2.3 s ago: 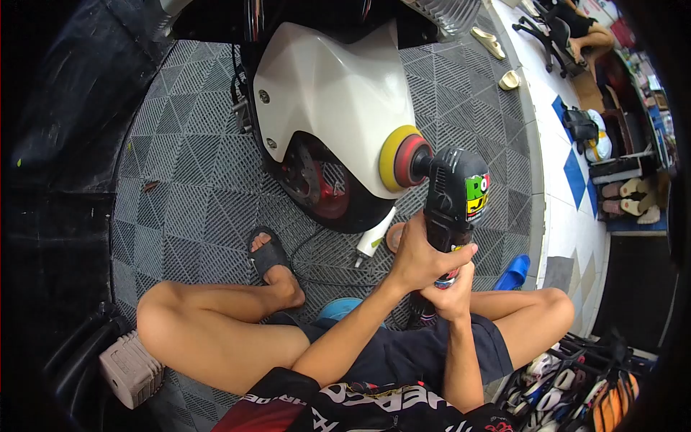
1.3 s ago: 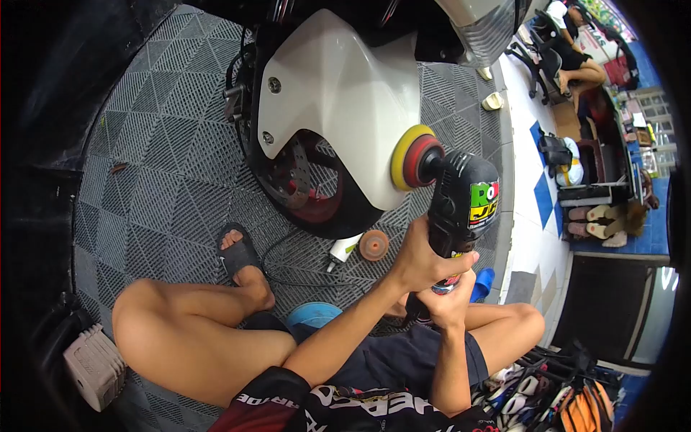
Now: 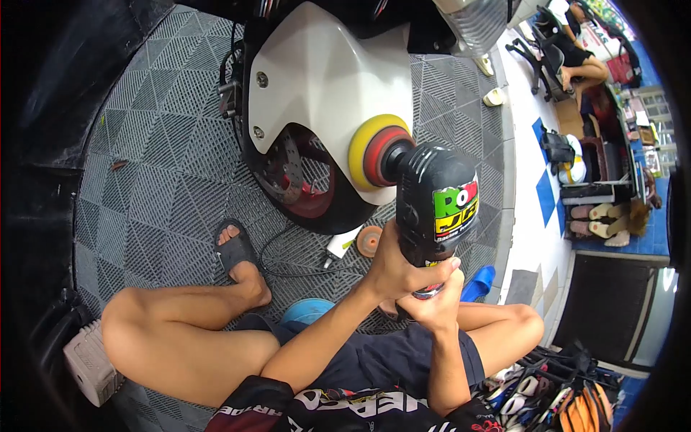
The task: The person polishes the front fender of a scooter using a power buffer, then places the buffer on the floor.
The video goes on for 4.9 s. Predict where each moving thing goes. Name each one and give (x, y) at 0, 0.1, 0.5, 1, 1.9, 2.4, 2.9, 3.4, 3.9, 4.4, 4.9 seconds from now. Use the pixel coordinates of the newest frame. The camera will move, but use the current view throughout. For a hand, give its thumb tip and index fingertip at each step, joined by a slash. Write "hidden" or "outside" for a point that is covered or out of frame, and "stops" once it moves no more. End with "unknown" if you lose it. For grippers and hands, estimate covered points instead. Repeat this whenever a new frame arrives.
black sticker-covered power buffer with yellow pad: (430, 216) (427, 225) (416, 257) (410, 228) (444, 229) (474, 199) (457, 223) (487, 147) (483, 153) (471, 150) (412, 218)
left hand: (454, 265)/(451, 230) (450, 272)/(449, 239) (436, 295)/(434, 265) (430, 279)/(428, 229) (466, 258)/(454, 239) (500, 205)/(484, 206) (484, 240)/(463, 224) (516, 152)/(500, 167) (520, 172)/(508, 178) (504, 177)/(492, 164) (435, 284)/(463, 225)
right hand: (398, 286)/(423, 247) (399, 292)/(425, 253) (389, 310)/(407, 282) (386, 289)/(420, 245) (423, 285)/(433, 263) (464, 255)/(453, 247) (441, 285)/(437, 267) (489, 205)/(470, 204) (475, 235)/(475, 216) (465, 239)/(471, 201) (449, 331)/(449, 228)

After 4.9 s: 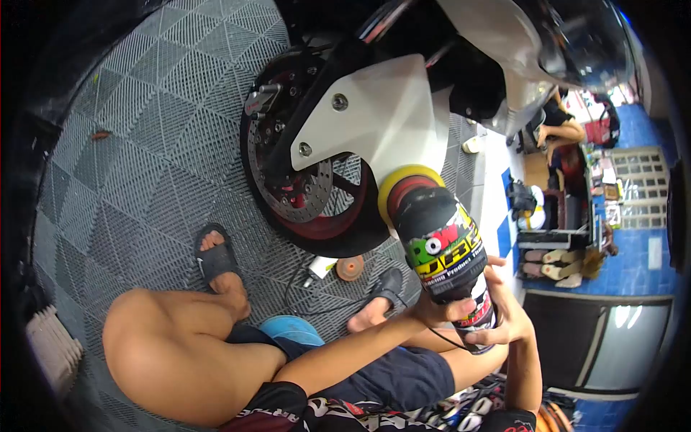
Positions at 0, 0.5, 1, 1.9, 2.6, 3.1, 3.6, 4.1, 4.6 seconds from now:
black sticker-covered power buffer with yellow pad: (446, 257) (469, 225) (478, 220) (432, 283) (465, 215) (458, 210) (472, 177) (405, 208) (452, 185)
left hand: (471, 308)/(487, 266) (493, 287)/(497, 238) (488, 276)/(488, 217) (477, 326)/(484, 287) (484, 269)/(485, 228) (470, 263)/(465, 236) (472, 217)/(454, 193) (432, 273)/(442, 228) (474, 261)/(478, 178)
right hand: (470, 343)/(466, 267) (483, 325)/(482, 256) (484, 327)/(486, 262) (462, 345)/(459, 300) (463, 319)/(459, 265) (423, 268)/(434, 220) (399, 243)/(411, 204) (419, 304)/(424, 234) (452, 304)/(464, 229)

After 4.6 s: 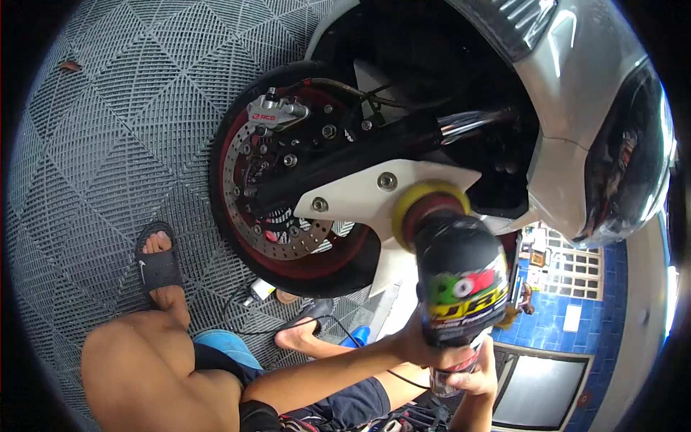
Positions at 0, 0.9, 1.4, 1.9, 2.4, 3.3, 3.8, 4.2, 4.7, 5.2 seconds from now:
black sticker-covered power buffer with yellow pad: (459, 292) (377, 293) (354, 281) (397, 320) (395, 304) (310, 294) (310, 295) (370, 297) (348, 298) (325, 354)
left hand: (467, 355)/(481, 293) (392, 363)/(428, 314) (382, 348)/(415, 300) (416, 387)/(449, 337) (408, 370)/(433, 325) (330, 348)/(375, 291) (317, 349)/(380, 297) (377, 366)/(417, 313) (365, 361)/(401, 319) (336, 394)/(342, 346)
right hand: (447, 382)/(451, 320) (396, 388)/(406, 317) (392, 376)/(388, 314) (426, 403)/(430, 357) (408, 386)/(414, 337) (368, 366)/(378, 307) (368, 367)/(374, 309) (391, 392)/(403, 313) (382, 390)/(384, 332) (319, 412)/(339, 360)

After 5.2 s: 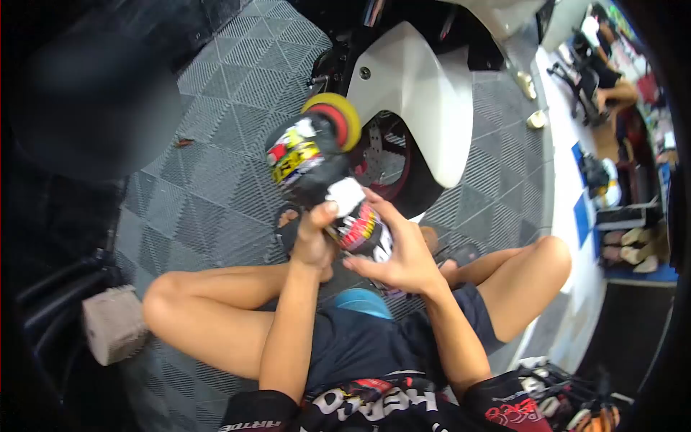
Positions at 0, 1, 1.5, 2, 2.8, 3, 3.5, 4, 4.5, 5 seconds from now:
black sticker-covered power buffer with yellow pad: (322, 175) (315, 159) (316, 146) (337, 158) (371, 150) (365, 130) (385, 86) (455, 118) (477, 168) (462, 218)
left hand: (329, 207)/(361, 188) (326, 182)/(344, 169) (337, 175)/(346, 154) (366, 186)/(369, 161) (407, 189)/(402, 163) (390, 167)/(395, 150) (393, 99)/(416, 107) (466, 118)/(455, 121) (488, 188)/(481, 175) (481, 248)/(463, 225)
right hand: (349, 263)/(361, 202) (332, 220)/(345, 186) (332, 205)/(346, 163) (356, 216)/(367, 169) (375, 213)/(383, 164) (379, 202)/(393, 157) (383, 166)/(399, 132) (462, 169)/(423, 147) (481, 233)/(456, 203) (478, 269)/(452, 238)

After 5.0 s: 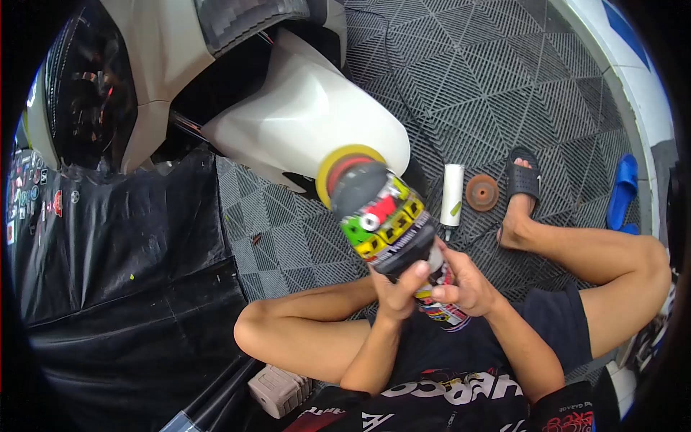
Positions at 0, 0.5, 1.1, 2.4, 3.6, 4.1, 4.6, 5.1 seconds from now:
black sticker-covered power buffer with yellow pad: (391, 232) (403, 228) (394, 172) (440, 132) (469, 148) (359, 90) (334, 88) (334, 83)
left hand: (419, 266)/(417, 224) (430, 275)/(443, 221) (425, 212)/(428, 185) (471, 131)/(468, 128) (492, 139)/(494, 150) (332, 54)/(379, 59) (296, 59)/(351, 72) (311, 57)/(351, 65)
right hand: (432, 290)/(411, 247) (445, 283)/(413, 262) (442, 233)/(406, 226) (489, 155)/(466, 174) (507, 152)/(473, 187) (384, 62)/(386, 94) (348, 53)/(375, 90) (357, 52)/(377, 77)

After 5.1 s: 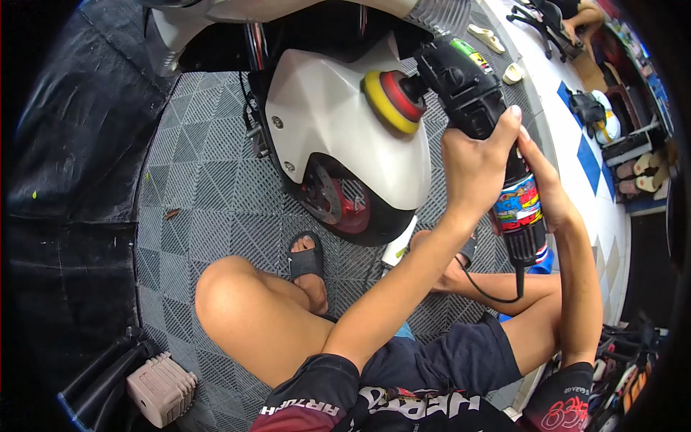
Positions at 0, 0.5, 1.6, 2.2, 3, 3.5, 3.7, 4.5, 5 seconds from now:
black sticker-covered power buffer with yellow pad: (484, 124) (484, 132) (392, 222) (404, 190) (431, 233) (452, 223) (454, 245) (475, 230) (343, 246)
scooter front wheel with white fender: (345, 146) (345, 146) (345, 146) (345, 146) (345, 146) (345, 146) (345, 146) (327, 134) (258, 134)
left hand: (513, 112)/(518, 131) (515, 129)/(514, 143) (375, 277)/(449, 198) (396, 269)/(443, 201) (471, 286)/(479, 235) (475, 280)/(484, 233) (475, 277)/(474, 238) (434, 216)/(449, 214) (306, 281)/(317, 259)
right hand: (524, 128)/(489, 136) (524, 140)/(492, 154) (429, 307)/(456, 233) (407, 290)/(447, 219) (469, 298)/(456, 221) (470, 286)/(462, 235) (477, 285)/(455, 256) (496, 251)/(457, 273) (374, 284)/(358, 278)

